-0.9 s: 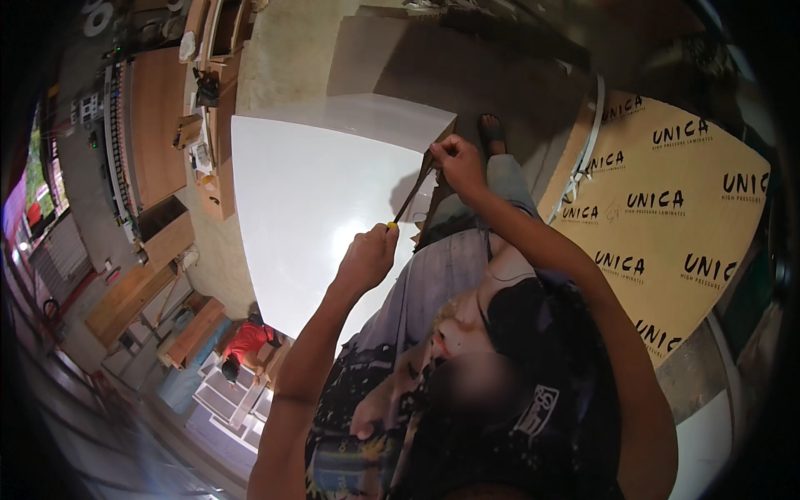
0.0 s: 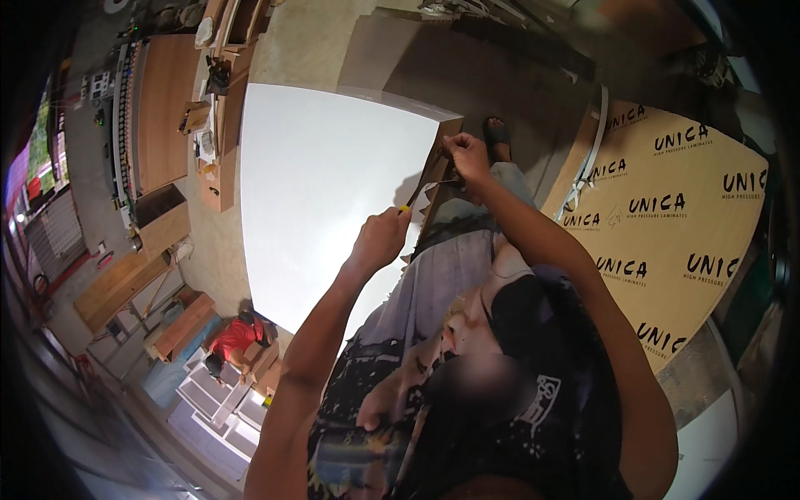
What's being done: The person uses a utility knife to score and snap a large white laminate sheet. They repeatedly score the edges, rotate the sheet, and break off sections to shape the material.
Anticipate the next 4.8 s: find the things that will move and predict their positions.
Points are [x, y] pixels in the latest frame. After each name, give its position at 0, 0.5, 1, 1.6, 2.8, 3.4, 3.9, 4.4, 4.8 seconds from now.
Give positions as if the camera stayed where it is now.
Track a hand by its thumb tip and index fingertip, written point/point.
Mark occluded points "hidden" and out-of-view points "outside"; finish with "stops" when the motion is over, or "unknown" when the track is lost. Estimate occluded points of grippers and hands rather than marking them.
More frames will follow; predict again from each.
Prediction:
metal file with yellow and black handle: [418, 187] [417, 197] [413, 217] [409, 221] [376, 223] [339, 190] [340, 198] [345, 198] [388, 253]
left hand: [407, 210]/[397, 224] [405, 223]/[394, 235] [402, 242]/[391, 251] [397, 248]/[389, 257] [376, 264]/[369, 270] [391, 215]/[361, 221] [401, 213]/[364, 225] [406, 212]/[370, 227] [417, 225]/[428, 244]
right hand: [442, 140]/[445, 148] [440, 150]/[444, 155] [435, 169]/[437, 176] [430, 178]/[432, 183] [442, 179]/[445, 169] [448, 166]/[417, 165] [464, 145]/[443, 151] [408, 119]/[406, 128] [428, 145]/[439, 167]

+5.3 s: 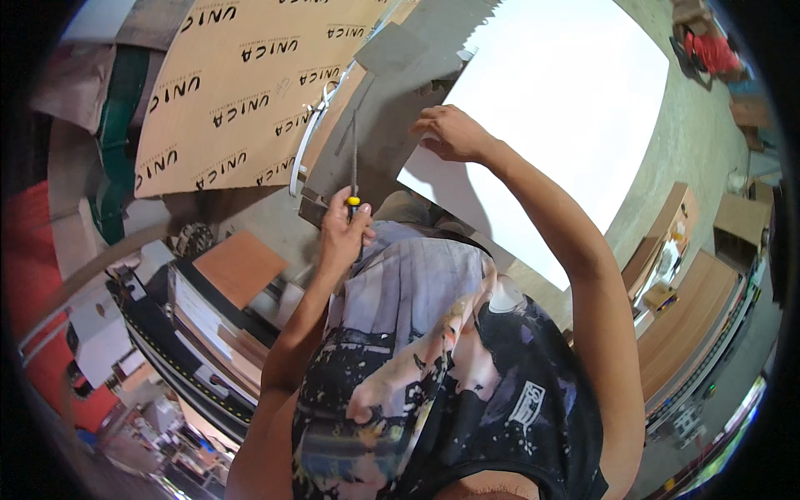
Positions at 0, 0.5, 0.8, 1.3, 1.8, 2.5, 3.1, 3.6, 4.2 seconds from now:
metal file with yellow and black handle: [354, 169] [423, 152] [432, 150] [428, 143] [427, 158] [415, 168] [413, 179] [414, 184] [407, 183]
left hand: [366, 207]/[358, 190] [411, 182]/[416, 166] [419, 185]/[421, 171] [421, 171]/[423, 166] [415, 183]/[416, 179] [407, 199]/[409, 189] [399, 212]/[401, 201] [402, 220]/[405, 209] [400, 219]/[401, 209]
right hand: [430, 143]/[415, 132] [452, 124]/[439, 123] [455, 119]/[447, 121] [456, 121]/[445, 121] [436, 125]/[436, 123] [410, 140]/[438, 149] [404, 145]/[439, 152] [406, 150]/[435, 155] [395, 143]/[433, 156]

